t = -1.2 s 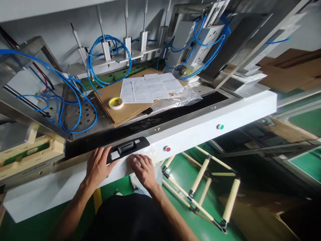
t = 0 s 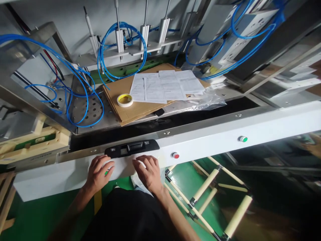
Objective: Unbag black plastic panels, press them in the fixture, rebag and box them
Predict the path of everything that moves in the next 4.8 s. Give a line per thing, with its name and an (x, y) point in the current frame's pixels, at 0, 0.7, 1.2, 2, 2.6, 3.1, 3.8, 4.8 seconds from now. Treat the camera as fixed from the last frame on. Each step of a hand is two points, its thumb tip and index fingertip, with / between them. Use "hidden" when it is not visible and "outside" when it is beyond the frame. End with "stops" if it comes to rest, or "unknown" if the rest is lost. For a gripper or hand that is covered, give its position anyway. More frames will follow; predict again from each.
black plastic panel: (132, 148) (126, 149) (131, 148) (129, 148) (132, 150) (132, 150) (132, 147) (135, 209)
clear plastic bag: (145, 154) (145, 154) (145, 154) (145, 154) (139, 156) (137, 152) (134, 148) (136, 195)
left hand: (112, 165)/(114, 162) (108, 152)/(108, 154) (108, 152)/(109, 154) (101, 151)/(99, 149) (119, 156)/(122, 147) (120, 155)/(125, 148) (123, 153)/(122, 142) (125, 233)/(132, 229)
right hand: (136, 162)/(132, 160) (142, 150)/(137, 145) (152, 154)/(150, 154) (121, 152)/(120, 142) (123, 152)/(121, 140) (129, 154)/(121, 146) (127, 143)/(124, 136) (139, 223)/(134, 200)

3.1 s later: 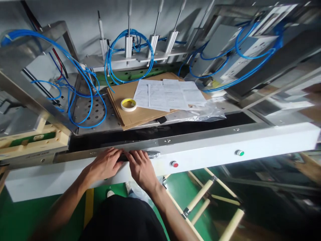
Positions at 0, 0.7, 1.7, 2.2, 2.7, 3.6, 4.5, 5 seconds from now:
black plastic panel: (132, 155) (132, 152) (132, 218) outside hidden hidden hidden hidden
clear plastic bag: (135, 157) (137, 153) outside outside hidden hidden hidden hidden
left hand: (121, 160)/(125, 153) (123, 157)/(123, 146) outside/(128, 239) unknown
right hand: (130, 159)/(122, 150) (128, 148)/(125, 141) (140, 235)/(132, 209) outside unknown

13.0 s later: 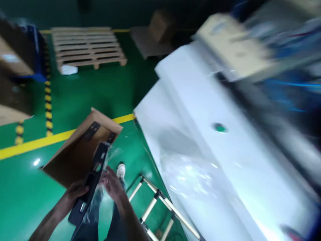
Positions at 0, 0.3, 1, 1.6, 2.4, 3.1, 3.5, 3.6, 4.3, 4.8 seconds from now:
black plastic panel: (91, 183) (108, 181) (181, 175) (283, 133) outside (320, 135) outside outside outside (308, 120)
clear plastic bag: (96, 187) outside outside hidden outside outside outside outside outside outside
right hand: (105, 170)/(102, 169) (116, 209)/(122, 197) outside/(279, 222) outside outside/(299, 210) outside outside/(307, 212) outside/(307, 213) (283, 182)/(314, 181) (306, 187)/outside

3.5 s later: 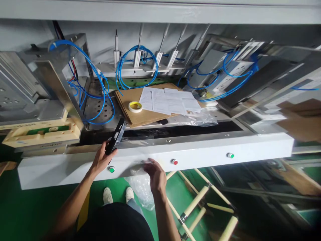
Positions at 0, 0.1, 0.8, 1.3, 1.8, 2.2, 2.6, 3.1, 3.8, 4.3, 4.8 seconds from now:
black plastic panel: (115, 139) (115, 137) (115, 144) (103, 149) (104, 149) (54, 138) (44, 122) (46, 123) (50, 124) (50, 124) (44, 128)
clear plastic bag: (140, 154) (139, 153) (133, 150) (97, 140) stops
left hand: (117, 149)/(113, 142) (117, 148)/(114, 142) (116, 153)/(113, 144) (99, 164)/(95, 152) (102, 173)/(95, 157) (78, 176)/(72, 168) (51, 164)/(48, 157) (32, 127)/(29, 121) (35, 128)/(35, 124) (32, 130)/(31, 124) (81, 175)/(76, 163)
right hand: (152, 161)/(149, 159) (153, 160)/(150, 159) (136, 160)/(136, 149) (136, 161)/(138, 153) (92, 159)/(100, 151) (62, 142)/(52, 131) (45, 126)/(44, 119) (49, 125)/(46, 118) (58, 129)/(61, 120) (60, 133)/(61, 122) (100, 184)/(91, 176)

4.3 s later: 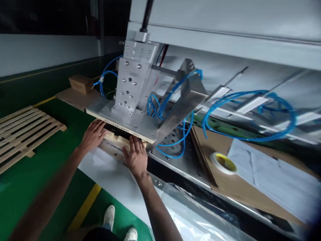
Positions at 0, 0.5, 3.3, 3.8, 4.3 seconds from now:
left hand: (105, 130)/(105, 123) (122, 205)/(125, 191) outside outside outside
right hand: (124, 147)/(130, 136) outside outside outside outside

